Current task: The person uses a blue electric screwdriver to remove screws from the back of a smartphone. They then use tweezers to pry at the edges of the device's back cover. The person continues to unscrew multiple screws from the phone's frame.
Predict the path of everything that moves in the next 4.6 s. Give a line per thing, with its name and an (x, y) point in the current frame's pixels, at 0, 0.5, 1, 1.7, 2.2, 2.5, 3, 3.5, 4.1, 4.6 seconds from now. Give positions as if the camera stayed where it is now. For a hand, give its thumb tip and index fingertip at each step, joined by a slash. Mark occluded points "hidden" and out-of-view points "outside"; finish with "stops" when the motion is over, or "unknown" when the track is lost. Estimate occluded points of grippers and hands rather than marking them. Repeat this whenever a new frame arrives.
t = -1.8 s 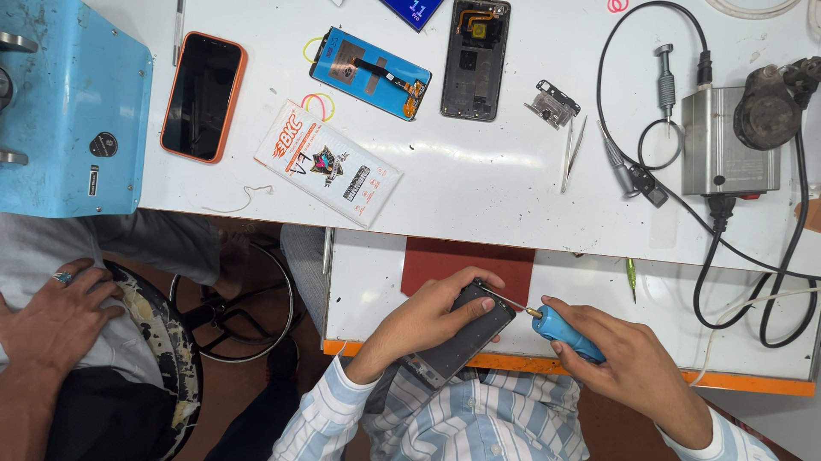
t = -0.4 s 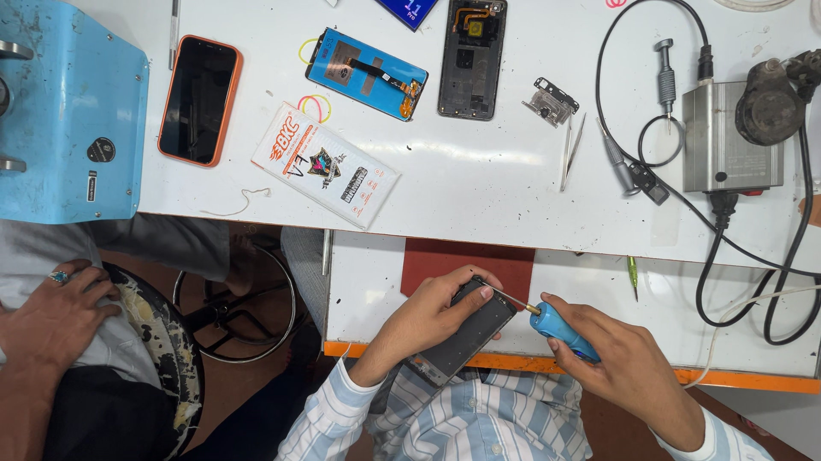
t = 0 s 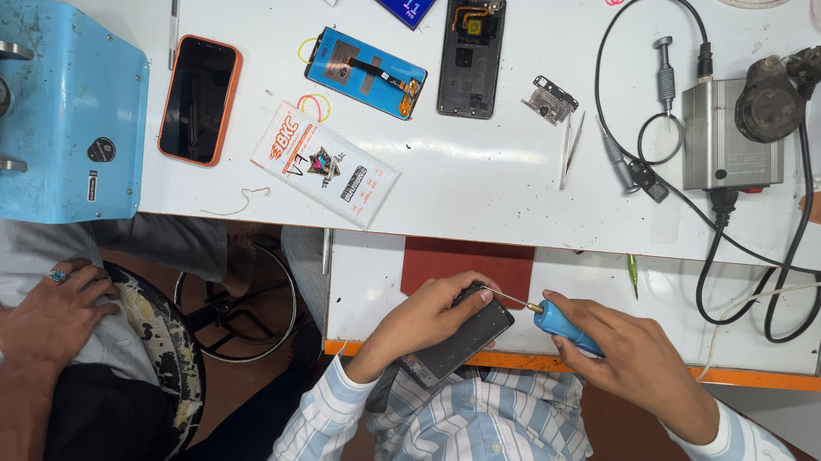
blue electric screwdriver: (564, 327) (577, 312) (579, 310) (577, 308) (582, 316) (578, 318) (574, 316) (569, 310) (521, 342) (539, 342)
dark gray phone frame: (458, 337) (444, 347) (444, 349) (447, 344) (453, 332) (454, 331) (455, 334) (457, 334) (487, 311) (498, 305)
left hand: (487, 295)/(495, 294) (489, 313)/(490, 313) (490, 318)/(495, 319) (492, 310)/(498, 295) (492, 300)/(498, 275) (494, 300)/(496, 294) (494, 302)/(495, 294) (494, 296)/(502, 285) (494, 257)/(512, 249) (446, 222)/(464, 240)
right hand: (555, 343)/(545, 290) (575, 334)/(546, 282) (575, 333)/(547, 284) (571, 328)/(550, 276) (575, 336)/(562, 284) (571, 340)/(556, 289) (570, 338)/(553, 284) (563, 329)/(554, 277) (521, 339)/(499, 312) (551, 324)/(518, 299)

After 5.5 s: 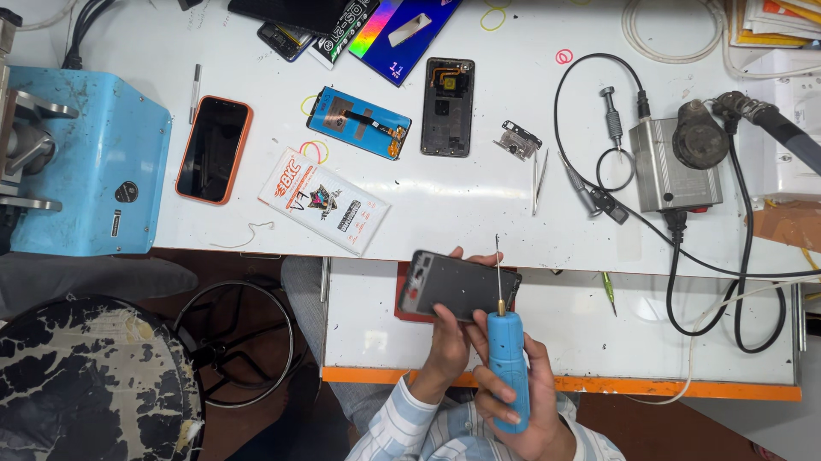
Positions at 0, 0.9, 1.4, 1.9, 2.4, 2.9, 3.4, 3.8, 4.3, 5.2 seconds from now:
blue electric screwdriver: (508, 366) (524, 367) (519, 362) (519, 359) (523, 352) (524, 341) (528, 338) (528, 336) (526, 330) (519, 339)
dark gray phone frame: (459, 288) (425, 265) (429, 267) (435, 271) (445, 267) (451, 264) (456, 268) (456, 269) (459, 273) (456, 279)
left hand: (436, 304)/(459, 249) (391, 262)/(441, 234) (395, 264)/(446, 237) (403, 266)/(453, 242) (413, 259)/(465, 238) (418, 254)/(472, 237) (425, 254)/(478, 243) stops
right hand: (525, 335)/(476, 318) (517, 365)/(515, 339) (508, 364)/(511, 335) (507, 363)/(513, 332) (512, 352)/(521, 321) (513, 341)/(523, 310) (517, 338)/(527, 308) (516, 337)/(525, 306) (515, 331)/(526, 298) (512, 336)/(517, 306)

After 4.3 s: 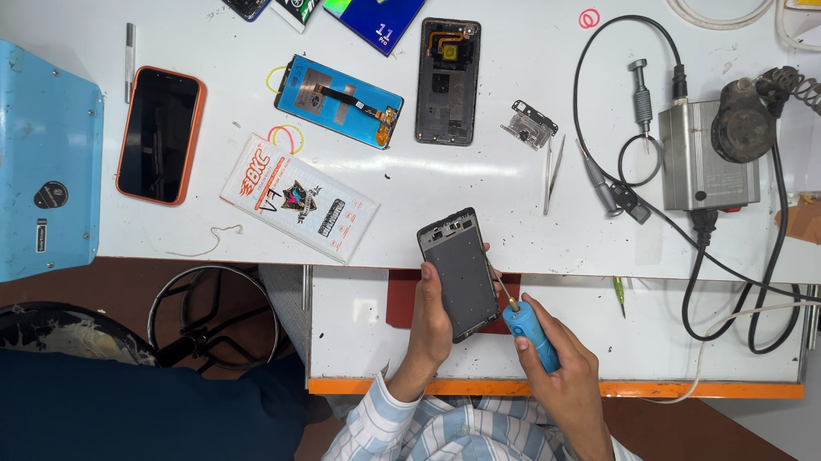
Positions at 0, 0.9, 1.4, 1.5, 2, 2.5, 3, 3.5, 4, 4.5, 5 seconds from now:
left hand: (427, 268)/(484, 248) (420, 265)/(479, 247) (421, 253)/(481, 236) (422, 255)/(482, 237) (423, 263)/(485, 248) (426, 260)/(488, 250) (427, 269)/(490, 259) (430, 269)/(488, 271) (431, 273)/(479, 273) (443, 274)/(494, 275) (452, 282)/(491, 285)

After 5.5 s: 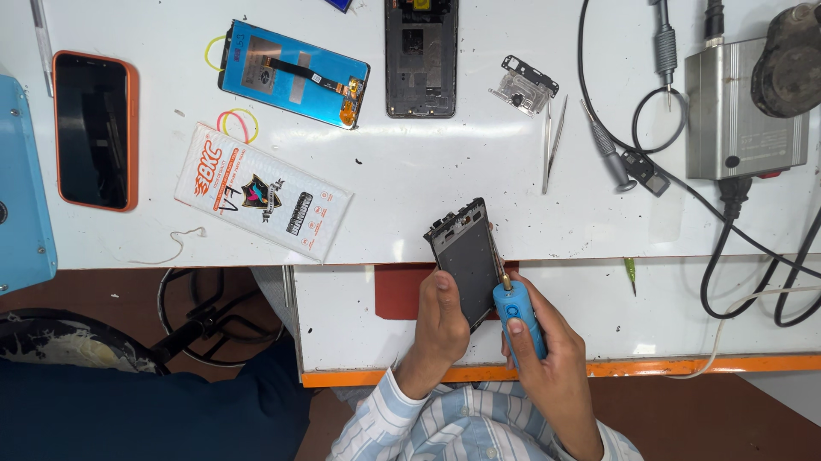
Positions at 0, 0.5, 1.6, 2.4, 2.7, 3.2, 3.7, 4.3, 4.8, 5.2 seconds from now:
blue electric screwdriver: (518, 319) (525, 305) (567, 291) (577, 313) (577, 307) (573, 291) (568, 287) (559, 282) (553, 283) (540, 295)
dark gray phone frame: (464, 264) (465, 264) (463, 277) (449, 298) (445, 296) stops
left hand: (441, 276)/(472, 295) (439, 268)/(492, 266) (431, 241)/(495, 266) (434, 254)/(473, 296) (434, 252)/(469, 288) (433, 248)/(459, 300) stops
right hand: (508, 314)/(516, 277) (514, 302)/(528, 261) (552, 297)/(566, 250) (565, 324)/(566, 276) (566, 321)/(566, 270) (568, 312)/(562, 258) (559, 306)/(553, 250) (551, 299)/(543, 243) (544, 299)/(539, 246) (530, 307)/(534, 253)

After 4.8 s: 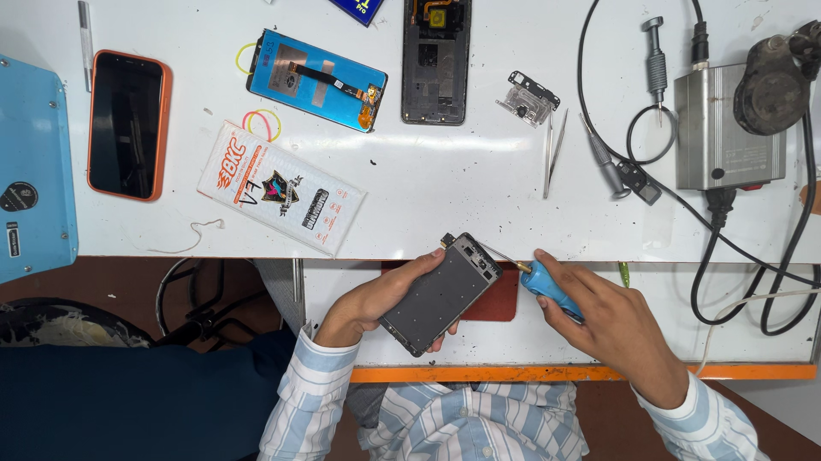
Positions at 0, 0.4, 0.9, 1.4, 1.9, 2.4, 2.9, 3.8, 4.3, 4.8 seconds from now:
blue electric screwdriver: (550, 288) (538, 299) (532, 302) (533, 314) (529, 317) (524, 325) stops
dark gray phone frame: (441, 295) (443, 294) (442, 294) (441, 294) (440, 295) (446, 297) (463, 301) stops
left hand: (438, 250)/(460, 303) (439, 250)/(461, 302) (438, 249)/(461, 301) (437, 250)/(460, 302) (438, 249)/(465, 296) (438, 252)/(468, 289) (459, 276)/(487, 299) stops
right hand: (541, 303)/(537, 253) (528, 310)/(532, 259) (523, 310)/(530, 264) (524, 319)/(534, 276) (518, 320)/(527, 280) (513, 326)/(521, 287) stops

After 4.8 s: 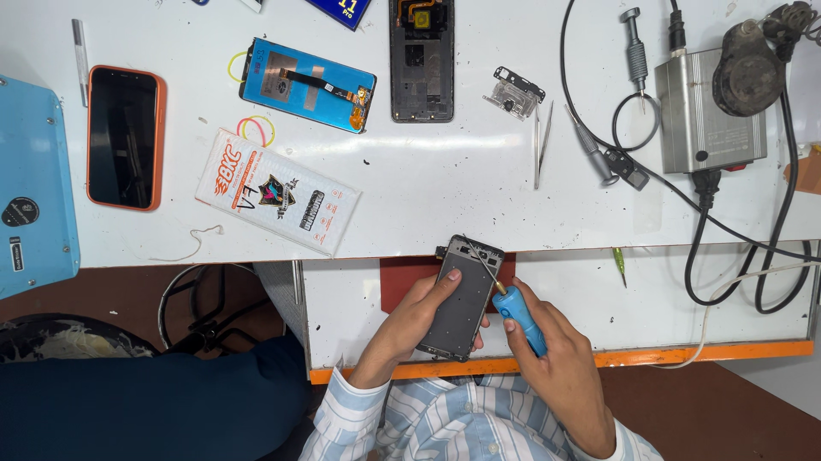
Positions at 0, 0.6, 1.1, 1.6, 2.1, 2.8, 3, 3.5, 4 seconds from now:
blue electric screwdriver: (520, 319) (550, 316) (548, 323) (536, 349) (515, 379) (506, 324) (497, 314) (517, 364) (537, 352)
dark gray phone frame: (459, 297) (468, 278) (468, 249) (450, 230) (450, 230) (450, 230) (450, 230) (458, 295) (450, 280)
left hand: (454, 270)/(483, 291) (439, 244)/(495, 262) (428, 244)/(497, 253) (410, 302)/(426, 286) (463, 318)/(464, 320) (396, 293)/(388, 270) (416, 285)/(408, 265) (406, 260)/(490, 253) (406, 260)/(470, 232)
right hand: (507, 320)/(515, 283) (541, 310)/(546, 277) (553, 306)/(535, 280) (555, 324)/(502, 312) (526, 366)/(487, 350) (510, 305)/(484, 281) (497, 300)/(475, 278) (517, 361)/(498, 327) (527, 351)/(522, 318)

